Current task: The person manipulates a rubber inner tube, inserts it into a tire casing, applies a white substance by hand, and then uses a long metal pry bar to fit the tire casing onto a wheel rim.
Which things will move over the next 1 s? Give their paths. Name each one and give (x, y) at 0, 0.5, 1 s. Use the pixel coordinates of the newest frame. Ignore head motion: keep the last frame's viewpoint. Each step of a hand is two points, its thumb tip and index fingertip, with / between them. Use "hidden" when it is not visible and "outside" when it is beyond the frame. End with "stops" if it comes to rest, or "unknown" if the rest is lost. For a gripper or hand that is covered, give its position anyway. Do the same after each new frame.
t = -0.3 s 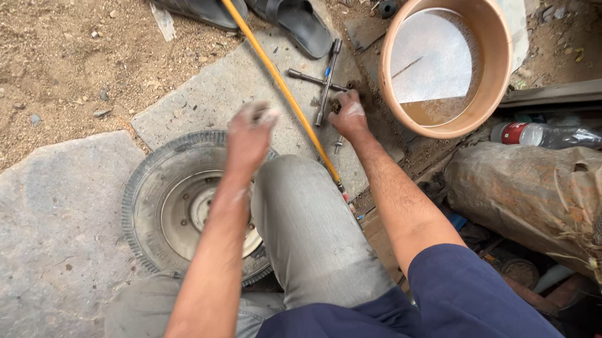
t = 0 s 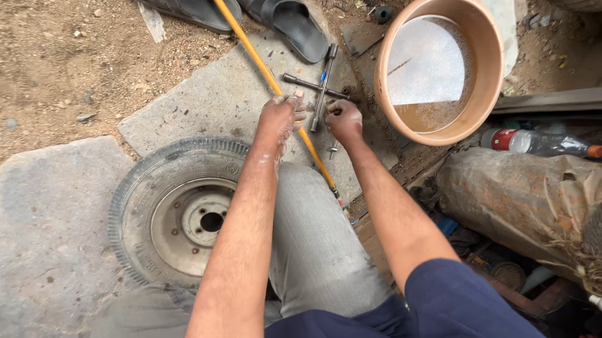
left hand: (299, 96)/(298, 96) (293, 99)/(302, 112) (287, 100)/(294, 110)
right hand: (326, 114)/(328, 106) (338, 110)/(338, 101) (337, 106)/(339, 102)

